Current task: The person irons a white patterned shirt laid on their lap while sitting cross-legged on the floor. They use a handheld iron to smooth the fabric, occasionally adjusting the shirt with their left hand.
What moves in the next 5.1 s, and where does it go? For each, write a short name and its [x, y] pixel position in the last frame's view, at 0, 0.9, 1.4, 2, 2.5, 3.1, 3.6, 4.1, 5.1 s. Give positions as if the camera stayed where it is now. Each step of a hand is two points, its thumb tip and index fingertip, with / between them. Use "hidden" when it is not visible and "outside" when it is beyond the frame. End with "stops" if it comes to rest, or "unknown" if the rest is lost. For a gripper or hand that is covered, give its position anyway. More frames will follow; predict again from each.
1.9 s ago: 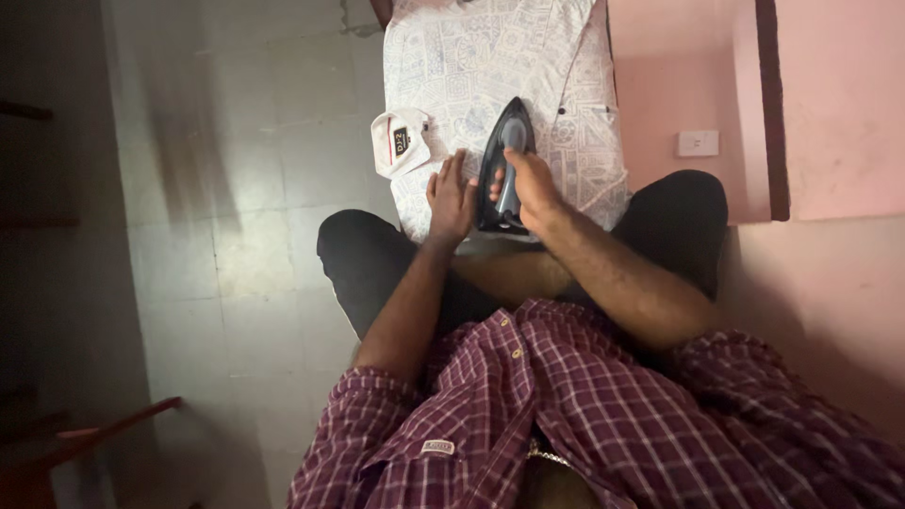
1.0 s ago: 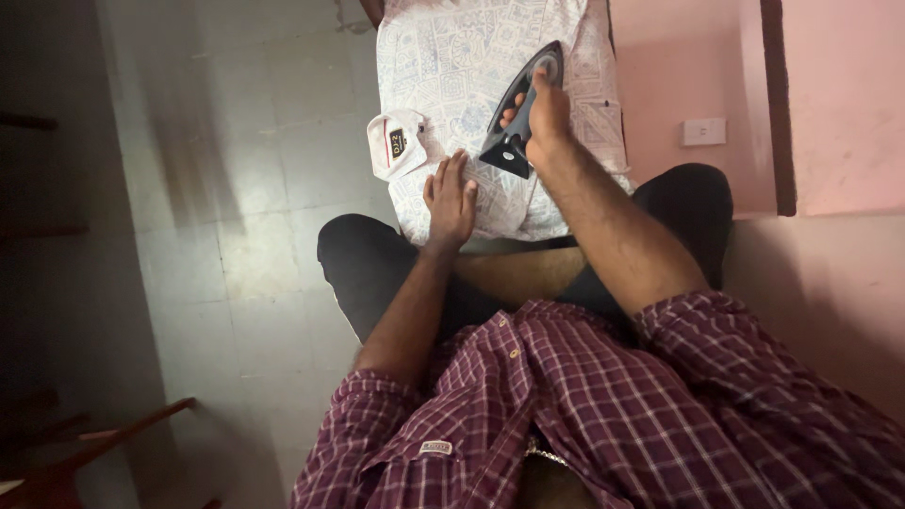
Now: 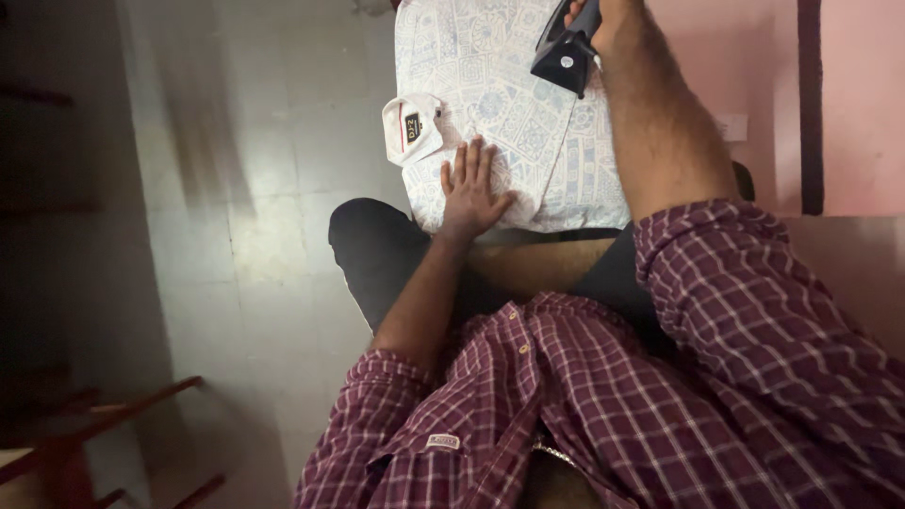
black and grey clothes iron: [568, 42] [557, 53] [557, 54] [558, 57] [555, 72] [540, 163] [547, 191] [580, 186] [596, 182]
left hand: [514, 196]/[487, 148] [512, 200]/[491, 144] [514, 205]/[490, 148] [516, 203]/[493, 148] [520, 203]/[499, 149] [471, 166]/[471, 167] [478, 171]/[485, 193] stops

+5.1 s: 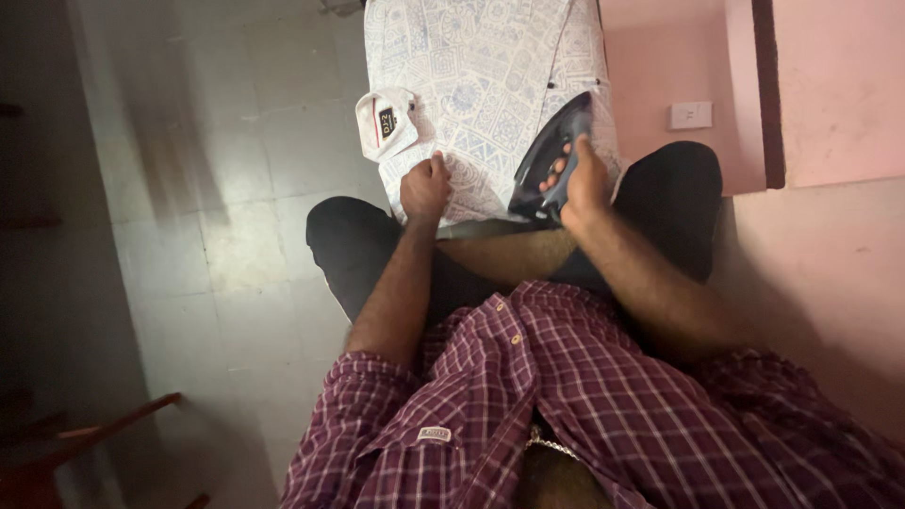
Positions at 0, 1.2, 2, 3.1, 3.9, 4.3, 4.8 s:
black and grey clothes iron: [552, 160] [515, 156] [498, 165] [495, 154] [483, 170] [491, 111] [481, 105]
left hand: [437, 153]/[446, 177] [445, 154]/[451, 176] [442, 153]/[447, 174] [439, 171]/[421, 167] [429, 188]/[411, 188] [444, 176]/[434, 162] [495, 208]/[464, 145]
right hand: [583, 137]/[566, 149] [523, 132]/[516, 148] [504, 153]/[496, 168] [498, 141]/[515, 126] [475, 171]/[481, 152] [483, 90]/[495, 75] [478, 93]/[476, 61]

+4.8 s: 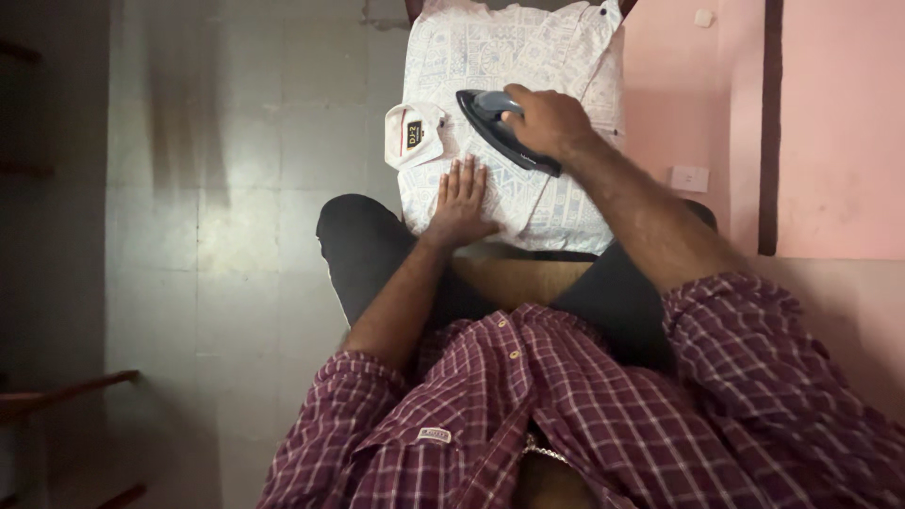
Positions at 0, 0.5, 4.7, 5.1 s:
black and grey clothes iron: [505, 131] [487, 117] [570, 80] [564, 91]
right hand: [504, 120]/[506, 90] [482, 105]/[486, 83] [572, 46]/[593, 37] [563, 53]/[585, 55]

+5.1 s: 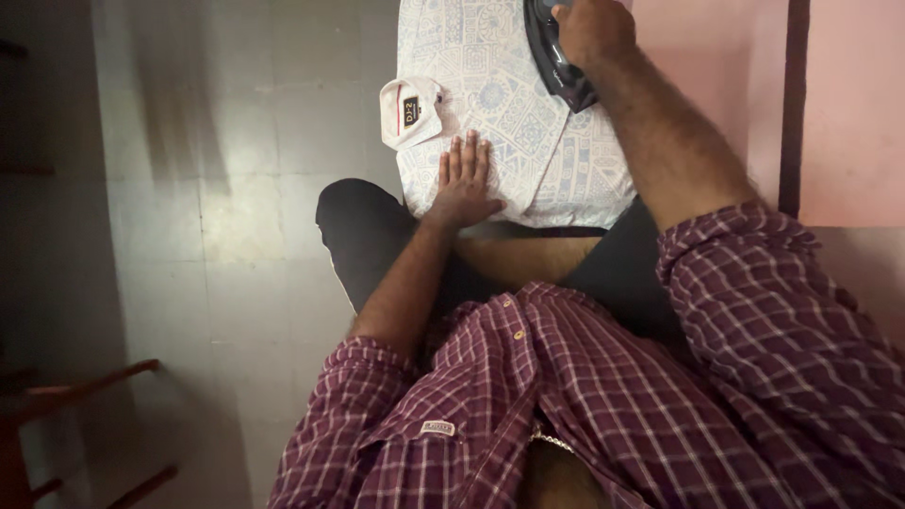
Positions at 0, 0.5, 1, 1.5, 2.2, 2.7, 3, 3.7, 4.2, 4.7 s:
black and grey clothes iron: [557, 51] [541, 68] [537, 74] [527, 108] [515, 168] [511, 214] [508, 220] [496, 168] [508, 134] [505, 146]
left hand: [503, 207]/[481, 140] [494, 202]/[479, 142] [494, 203]/[479, 144] [494, 190]/[469, 141] [438, 149]/[440, 148] [434, 148]/[430, 150] [432, 147]/[430, 148] [417, 146]/[413, 158] [467, 166]/[462, 141] [477, 175]/[456, 129]
right hand: [555, 9]/[579, 10] [541, 41]/[561, 30] [533, 42]/[556, 32] [527, 98]/[535, 75] [514, 181]/[515, 151] [501, 241]/[493, 202] [502, 257]/[488, 218] [495, 173]/[497, 144] [508, 125]/[518, 89] [500, 148]/[496, 112]

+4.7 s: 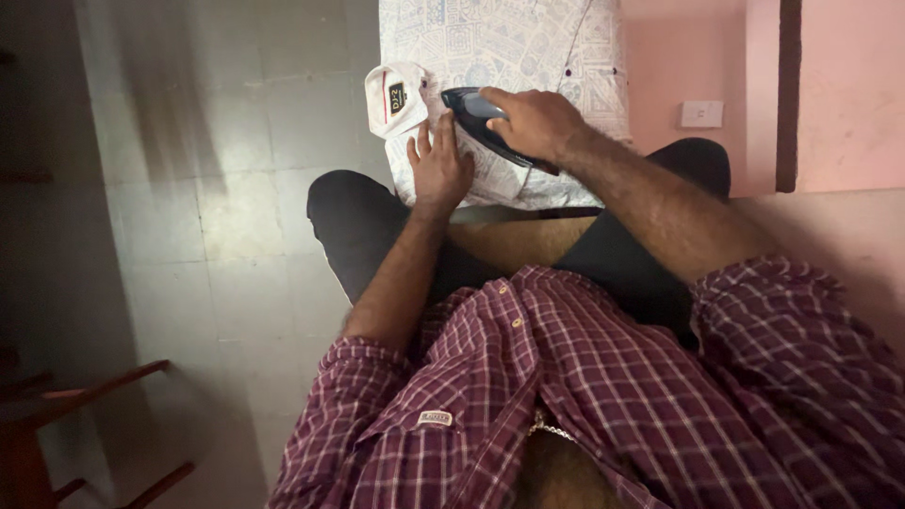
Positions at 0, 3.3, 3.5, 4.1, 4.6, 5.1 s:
black and grey clothes iron: [496, 127] hidden hidden [517, 48] [498, 95] [491, 129]
left hand: [471, 159]/[447, 113] [476, 195]/[433, 141] [477, 193]/[435, 139] [476, 192]/[436, 135] [458, 160]/[434, 130] [427, 142]/[415, 137]

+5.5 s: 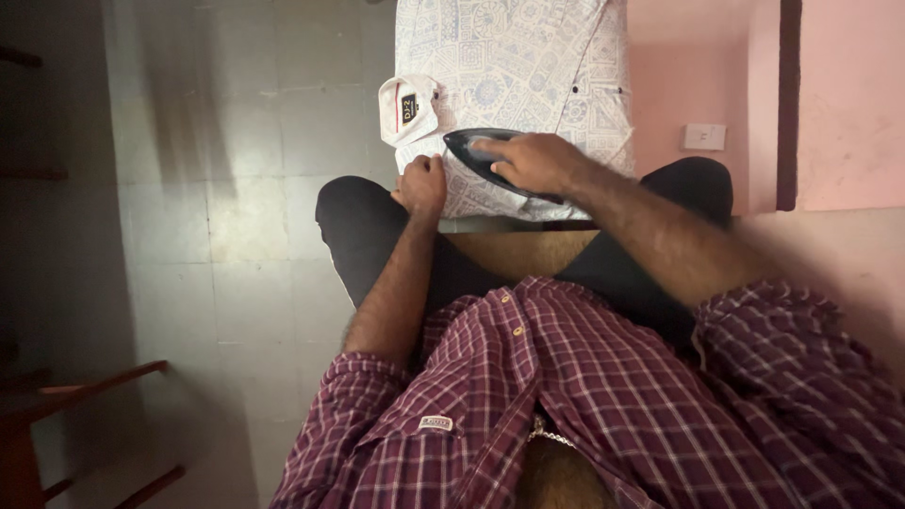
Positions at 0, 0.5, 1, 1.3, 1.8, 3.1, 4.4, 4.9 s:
black and grey clothes iron: [501, 161] [497, 174] [495, 177] [493, 174] [500, 156] [509, 137] [522, 103] [514, 128]
left hand: [437, 156]/[432, 163] [429, 140]/[429, 139] [430, 141]/[418, 134] [420, 140]/[414, 139] [468, 163]/[447, 151] [489, 174]/[445, 137] [505, 180]/[471, 127] [513, 189]/[467, 127]
right hand: [495, 174]/[475, 149] [488, 194]/[466, 172] [490, 194]/[469, 170] [490, 184]/[470, 158] [501, 158]/[482, 132] [505, 135]/[485, 106] [516, 91]/[505, 56] [513, 125]/[511, 83]

